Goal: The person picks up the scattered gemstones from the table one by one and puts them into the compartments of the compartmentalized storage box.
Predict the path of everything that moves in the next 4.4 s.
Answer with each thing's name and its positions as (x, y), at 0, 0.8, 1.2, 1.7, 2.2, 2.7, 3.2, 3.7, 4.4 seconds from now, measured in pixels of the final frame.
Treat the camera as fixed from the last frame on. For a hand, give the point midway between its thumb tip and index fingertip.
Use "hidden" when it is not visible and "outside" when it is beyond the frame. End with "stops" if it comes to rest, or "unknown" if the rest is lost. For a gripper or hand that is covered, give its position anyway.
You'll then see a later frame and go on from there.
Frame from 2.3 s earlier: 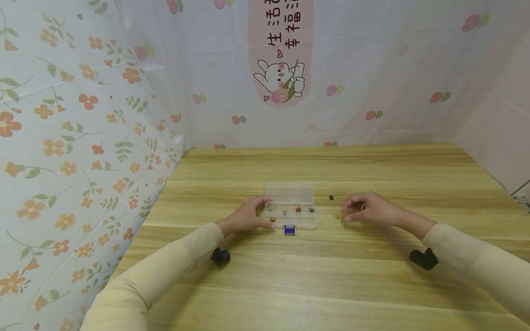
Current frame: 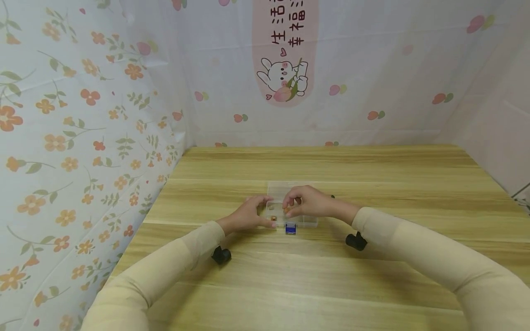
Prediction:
right hand: (288, 214) (283, 216) (283, 218) (283, 217) (288, 210) (304, 203) (319, 202) (332, 206) (340, 214)

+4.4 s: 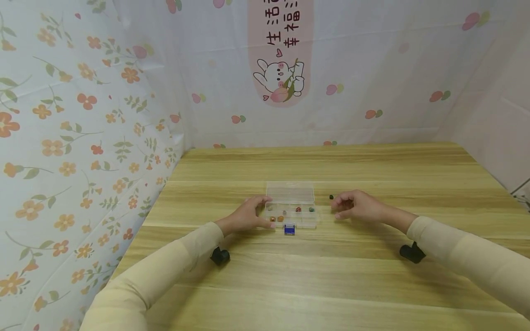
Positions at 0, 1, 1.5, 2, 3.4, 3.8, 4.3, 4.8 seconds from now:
yellow gemstone: (336, 215) (337, 216) (337, 217) (337, 216) (320, 204) (308, 206) (298, 210) (296, 214)
right hand: (338, 214) (340, 219) (341, 219) (340, 219) (322, 205) (311, 208) (302, 213) (300, 217)

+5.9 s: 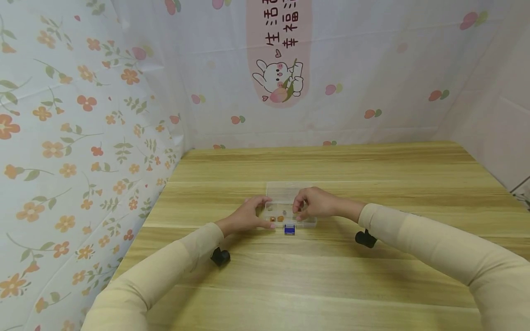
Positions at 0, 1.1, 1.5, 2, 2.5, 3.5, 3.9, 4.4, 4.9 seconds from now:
right hand: (300, 218) (313, 201) (322, 195) (331, 192) (334, 195) stops

